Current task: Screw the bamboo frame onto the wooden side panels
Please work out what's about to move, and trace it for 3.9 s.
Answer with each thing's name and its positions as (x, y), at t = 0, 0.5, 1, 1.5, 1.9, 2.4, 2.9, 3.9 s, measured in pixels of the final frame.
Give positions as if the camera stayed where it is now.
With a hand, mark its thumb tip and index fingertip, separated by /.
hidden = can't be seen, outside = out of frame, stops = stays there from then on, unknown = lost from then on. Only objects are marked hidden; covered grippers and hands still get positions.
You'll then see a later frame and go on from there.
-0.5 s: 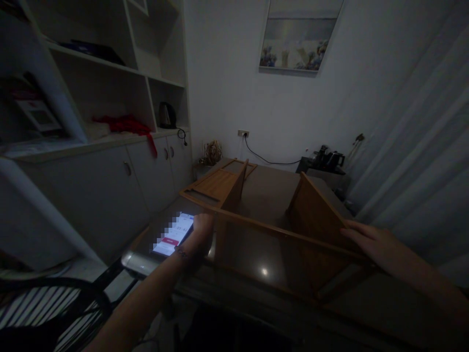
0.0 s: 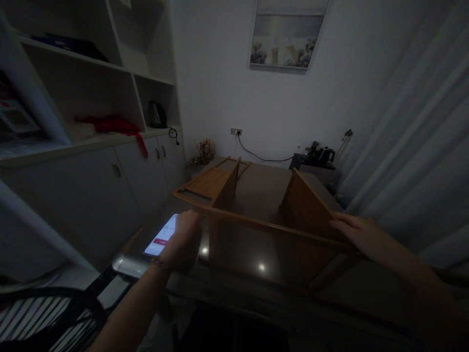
bamboo frame with wooden side panels: (289, 232) (290, 233) (293, 232) (297, 233) (308, 237) stops
left hand: (202, 220)/(198, 219) (215, 263)/(212, 270) (270, 257)/(267, 257) (308, 313)/(299, 294) (316, 208)/(328, 198) (326, 222)/(332, 221) (330, 221)/(339, 220) (331, 220)/(333, 206)

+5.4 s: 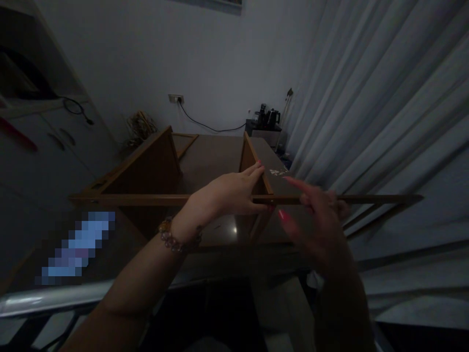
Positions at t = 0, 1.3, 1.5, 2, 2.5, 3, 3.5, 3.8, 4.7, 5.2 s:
small metal hex key: (217, 228) hidden hidden (286, 242) (288, 222) (283, 217) hidden hidden hidden hidden
left hand: (271, 209)/(267, 166) (273, 210)/(265, 171) (273, 210)/(266, 169) (270, 208)/(266, 168) (269, 208)/(266, 167) (268, 208)/(265, 167) (266, 207)/(264, 168) (268, 205)/(264, 169) (268, 204)/(276, 185) (277, 209)/(277, 176)

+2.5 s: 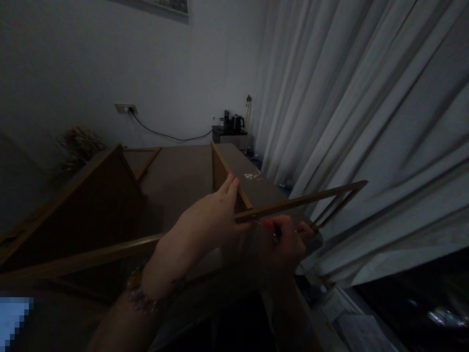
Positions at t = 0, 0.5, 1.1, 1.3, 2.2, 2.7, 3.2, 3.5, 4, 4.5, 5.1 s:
small metal hex key: (275, 235) (269, 231) hidden hidden hidden hidden (296, 227) (289, 233) (314, 228) (282, 244) (271, 233)
left hand: (253, 222)/(242, 179) (252, 222)/(241, 179) (249, 221)/(240, 180) (252, 220)/(240, 181) (252, 218)/(255, 195) (262, 224)/(255, 186) (255, 219)/(253, 186) (257, 221)/(254, 185) (264, 223)/(253, 185) (261, 221)/(253, 186) (258, 220)/(253, 187)
right hand: (267, 221)/(264, 231) (258, 216)/(259, 226) (254, 213)/(265, 220) (255, 215)/(271, 206) (258, 219)/(260, 209) (261, 212)/(265, 208) (291, 228)/(302, 223) (288, 243)/(290, 214) (314, 240)/(315, 227) (287, 247)/(295, 232) (283, 235)/(276, 219)

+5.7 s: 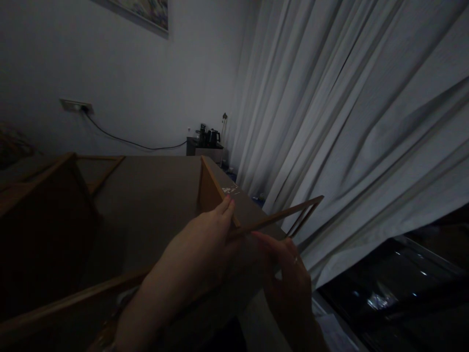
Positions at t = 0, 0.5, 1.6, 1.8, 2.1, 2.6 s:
right hand: (262, 250)/(253, 236) (247, 272)/(242, 268) (252, 256)/(243, 244) (251, 259)/(244, 249) (255, 255)/(251, 245) (255, 269)/(238, 263)

